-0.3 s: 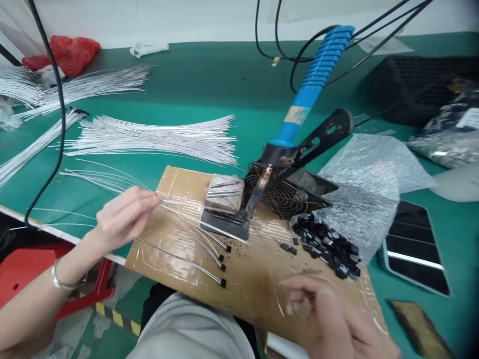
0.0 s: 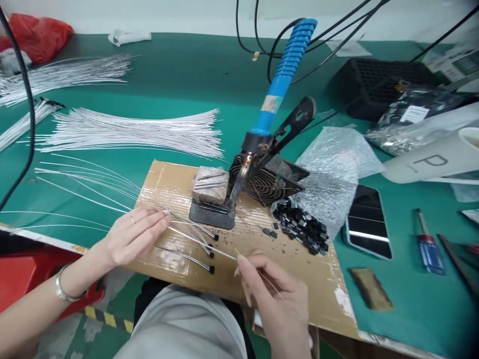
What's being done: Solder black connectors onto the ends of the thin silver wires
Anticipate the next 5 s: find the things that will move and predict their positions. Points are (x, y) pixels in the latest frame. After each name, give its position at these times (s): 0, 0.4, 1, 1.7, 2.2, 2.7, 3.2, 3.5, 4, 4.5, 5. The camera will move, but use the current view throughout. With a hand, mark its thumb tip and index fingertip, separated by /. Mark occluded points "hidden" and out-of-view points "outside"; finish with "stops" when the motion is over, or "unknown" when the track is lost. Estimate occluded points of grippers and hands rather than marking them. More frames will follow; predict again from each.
pair of thin silver wires: (133, 215) (137, 213) (141, 221) (141, 208) (142, 214) (142, 212) (146, 211) (148, 211) (148, 212) (147, 213) (146, 219)
length of solder wire: (268, 280) (265, 271) (267, 270) (251, 267) (253, 265) (252, 263) (254, 255) (255, 254) stops
left hand: (159, 225)/(173, 223) (170, 231)/(184, 231) (171, 235)/(184, 234) (220, 246)/(223, 252) (224, 243)/(221, 254) (224, 245)/(221, 254) (226, 237)/(219, 247) (224, 236)/(217, 247) (223, 239)/(216, 251) (221, 238)/(216, 249) (220, 236)/(217, 246)
right hand: (240, 256)/(238, 280) (237, 249)/(235, 272) (244, 251)/(242, 276) (227, 249)/(228, 265) (226, 249)/(227, 261) (231, 245)/(229, 258) (237, 241)/(226, 238) (233, 242)/(227, 238) (234, 241)/(227, 246) (234, 239)/(227, 245) (233, 237)/(227, 242)

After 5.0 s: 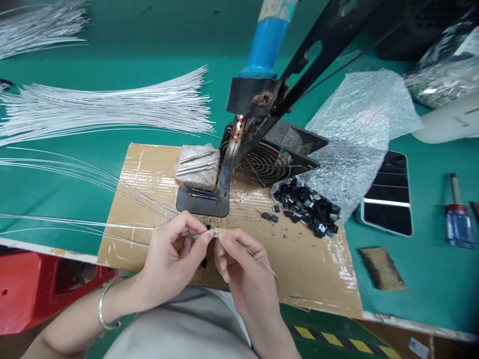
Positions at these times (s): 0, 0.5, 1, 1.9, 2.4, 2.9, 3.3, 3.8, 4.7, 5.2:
pair of thin silver wires: (109, 224) (109, 228) (110, 223) (109, 224) (108, 218) (109, 214) (110, 212) (109, 213) (113, 209) (113, 206)
length of solder wire: (251, 254) (250, 253) (247, 250) (245, 251) (294, 251) (297, 251) (258, 261) (263, 263) (260, 265) (257, 264)
small black connector: (266, 215) (266, 215) (266, 215) (266, 215) (268, 215) (248, 227) (225, 240) (224, 238) (218, 237) (220, 236)
right hand: (221, 234)/(214, 239) (218, 235)/(213, 236) (220, 237)/(219, 247) (235, 233)/(222, 230) (269, 214)/(270, 215) (272, 217)/(270, 218) (230, 237)/(217, 225) (229, 235)/(217, 228) (223, 233)/(215, 234) (232, 234)/(218, 229)

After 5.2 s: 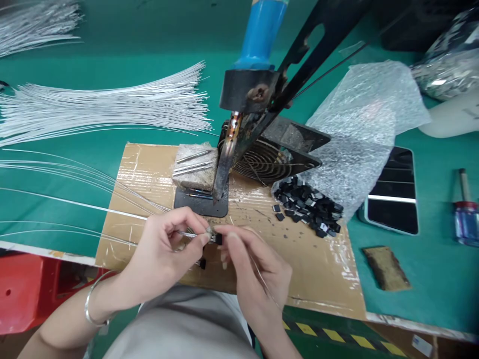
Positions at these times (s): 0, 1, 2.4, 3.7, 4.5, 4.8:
pair of thin silver wires: (106, 209) (112, 194) (111, 188) stops
length of solder wire: (256, 267) (258, 254) (262, 248) stops
small black connector: (218, 238) (216, 209) (217, 203) stops
left hand: (208, 234)/(206, 243) (207, 211)/(207, 215) (207, 202)/(206, 206) stops
right hand: (231, 236)/(216, 230) (233, 229)/(240, 241) (238, 218)/(243, 234) (237, 215)/(241, 231) (236, 217)/(240, 232) (233, 217)/(238, 231)

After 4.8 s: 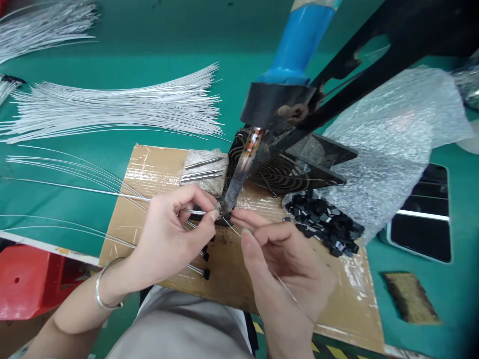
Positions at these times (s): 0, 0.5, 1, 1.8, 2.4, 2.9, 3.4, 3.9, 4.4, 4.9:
pair of thin silver wires: (115, 194) (115, 195) (115, 195) (107, 200) stops
length of solder wire: (271, 270) (270, 269) (271, 271) (276, 275) (271, 273) (269, 271) (268, 272) (268, 272) (268, 272) (260, 264)
small black connector: (226, 216) (226, 217) (227, 217) (205, 224) (204, 224) (204, 224) (204, 224) (204, 224) (205, 224) (212, 225)
left hand: (213, 214)/(213, 220) (213, 214)/(213, 219) (212, 215)/(212, 220) (200, 226)/(200, 229) (199, 226)/(198, 230) (198, 226)/(198, 230) (197, 225)/(197, 229) (198, 225)/(196, 230) (199, 224)/(198, 229) (203, 224)/(202, 228)
right hand: (242, 231)/(248, 248) (243, 230)/(248, 247) (241, 231)/(247, 247) (246, 237)/(250, 250) (245, 230)/(246, 245) (244, 228)/(245, 243) (243, 227)/(244, 242) (242, 227)/(244, 242) (241, 227)/(242, 241) (274, 238)/(255, 232)

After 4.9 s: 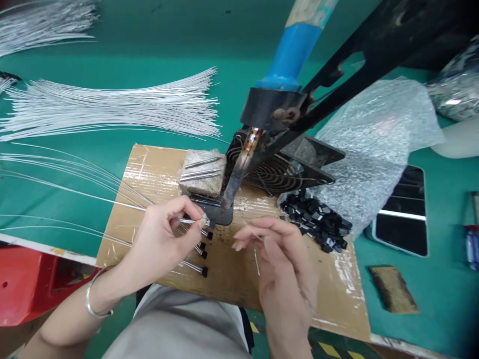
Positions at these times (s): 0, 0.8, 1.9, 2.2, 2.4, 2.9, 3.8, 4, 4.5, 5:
pair of thin silver wires: (107, 199) (116, 190) stops
length of solder wire: (257, 259) (264, 265) stops
small black connector: (211, 222) (223, 215) stops
left hand: (202, 221)/(200, 226) (211, 213)/(210, 219) stops
right hand: (270, 234)/(252, 229) (237, 234)/(244, 246) (239, 231)/(245, 245) stops

